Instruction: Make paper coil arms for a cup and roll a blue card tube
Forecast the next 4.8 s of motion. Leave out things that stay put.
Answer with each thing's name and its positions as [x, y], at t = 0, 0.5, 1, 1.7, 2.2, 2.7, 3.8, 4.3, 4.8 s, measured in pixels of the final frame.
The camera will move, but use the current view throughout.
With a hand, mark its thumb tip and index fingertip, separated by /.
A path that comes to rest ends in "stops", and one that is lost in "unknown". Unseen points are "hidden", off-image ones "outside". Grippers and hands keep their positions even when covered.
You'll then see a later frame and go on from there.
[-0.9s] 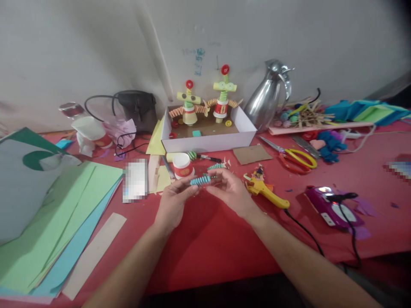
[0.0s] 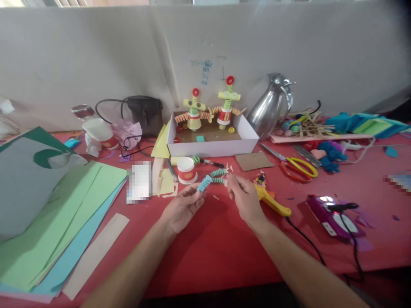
blue paper coil: [205, 183] [201, 185] [205, 185] [211, 184] [209, 184] [209, 186] [233, 166] [228, 161] [212, 166]
right hand: [227, 176]/[229, 193] [210, 192]/[212, 181] [207, 192]/[210, 183] [208, 190]/[209, 185] [212, 188]/[211, 180] [209, 190]/[207, 188] [232, 170]/[231, 165] [230, 160]/[226, 160] [213, 162]/[210, 164]

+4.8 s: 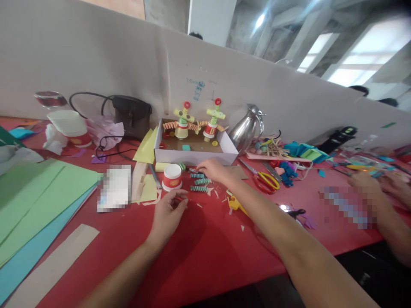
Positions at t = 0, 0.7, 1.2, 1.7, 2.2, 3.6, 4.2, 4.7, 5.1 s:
yellow glue gun: [235, 204] [235, 204] [247, 203] [249, 175] [248, 182] stops
red and white paper cup: [172, 178] [172, 178] [172, 178] [172, 178] [172, 178] [177, 188] [186, 201] [187, 208] [192, 203]
left hand: [187, 200]/[187, 194] [188, 199]/[188, 195] [190, 199]/[188, 194] [188, 198]/[186, 193] [190, 199]/[190, 202] [183, 194]/[175, 172] [187, 211]/[182, 183] [163, 173]/[171, 167] [167, 181]/[167, 171]
right hand: [199, 172]/[195, 173] [217, 167]/[216, 167] [249, 213]/[252, 211] [254, 180]/[252, 177] [237, 187]/[233, 186] [213, 193]/[211, 203] [198, 204]/[198, 194] [186, 218]/[186, 194] [192, 212]/[194, 188]

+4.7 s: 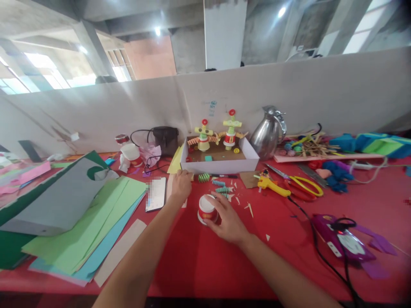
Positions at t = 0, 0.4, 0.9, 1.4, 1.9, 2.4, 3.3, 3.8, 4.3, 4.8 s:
red and white paper cup: [207, 210] [211, 206] [211, 198] [209, 198] [210, 197] [210, 197] [210, 197] [210, 197] [234, 183] [225, 188]
yellow card tube: [189, 176] [186, 180] [202, 209] [209, 214] [209, 214] [209, 214] [209, 214] [209, 214] [209, 208] [210, 208]
left hand: [189, 181]/[195, 175] [191, 187]/[191, 178] [212, 214]/[205, 200] [207, 221]/[193, 189] [160, 197]/[149, 196] [161, 196]/[157, 194] [166, 195]/[165, 192] [162, 194]/[163, 193] [215, 219]/[205, 201] [216, 219]/[208, 192]
right hand: [207, 218]/[205, 197] [210, 213]/[211, 192] [208, 210]/[217, 181] [213, 208]/[223, 179] [260, 183]/[250, 186] [226, 193]/[230, 175] [215, 204]/[216, 180] [219, 196]/[226, 173] [235, 184]/[246, 167] [225, 191]/[235, 172]

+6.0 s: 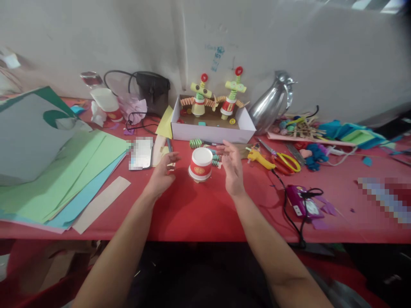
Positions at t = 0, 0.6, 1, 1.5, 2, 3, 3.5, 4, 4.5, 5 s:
red and white paper cup: [201, 164] [198, 163] [199, 162] [199, 162] [199, 162] [224, 152] [196, 178] [197, 178] [199, 176] [201, 175]
yellow card tube: hidden hidden hidden hidden hidden [196, 173] [169, 152] [173, 157] [175, 158] [169, 155]
left hand: [172, 179]/[180, 155] [173, 173]/[175, 153] [169, 171]/[169, 151] [170, 171]/[170, 152] [172, 171]/[173, 153] [197, 180]/[195, 160] [170, 151]/[173, 146] [181, 158]/[180, 154] [185, 163]/[182, 154] [181, 156]/[176, 153]
right hand: [224, 157]/[224, 141] [196, 169]/[202, 143] [223, 156]/[225, 138] [215, 160]/[219, 140] [196, 171]/[201, 145] [221, 155]/[237, 138] [198, 176]/[202, 159] [195, 179]/[195, 161] [192, 186]/[192, 159] [211, 165]/[207, 151]

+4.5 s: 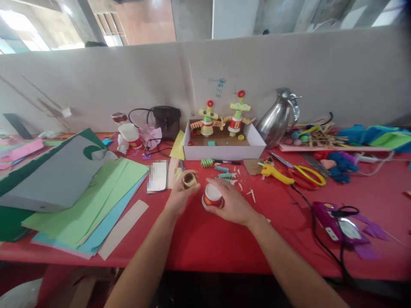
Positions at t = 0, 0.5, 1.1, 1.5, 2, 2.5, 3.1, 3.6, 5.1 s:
green and blue paper coil: [226, 175] [226, 175] [226, 175] [226, 175] [226, 175] [226, 175] [235, 170] [237, 170] [245, 169]
red and white paper cup: [213, 197] [215, 196] [230, 174] [212, 176] [183, 164] [204, 177] [205, 178] [205, 178] [210, 181]
yellow card tube: [189, 181] [184, 178] [204, 190] [210, 201] [210, 201] [210, 201] [210, 201] [178, 179] [187, 162]
left hand: [199, 184]/[196, 176] [195, 177]/[190, 175] [214, 196]/[208, 188] [214, 193]/[206, 170] [187, 168]/[183, 155] [210, 186]/[202, 169] [192, 194]/[192, 184] [185, 184]/[178, 175] [219, 192]/[208, 174]
right hand: [207, 207]/[205, 180] [224, 185]/[219, 171] [240, 163]/[231, 165] [229, 169]/[221, 172] [247, 162]/[244, 161] [224, 183]/[220, 179] [235, 174]/[234, 168] [235, 174]/[232, 167] [238, 167]/[237, 167]

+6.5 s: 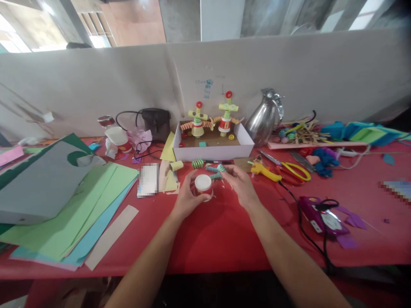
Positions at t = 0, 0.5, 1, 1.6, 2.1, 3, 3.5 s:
green and blue paper coil: [222, 169] [224, 182] [220, 179] [219, 179] [218, 171] [230, 185] [230, 185]
right hand: [222, 172]/[221, 169] [225, 185]/[220, 181] [221, 182]/[215, 178] [218, 182]/[213, 178] [222, 174]/[219, 170] [240, 175]/[231, 171] [256, 161]/[254, 158]

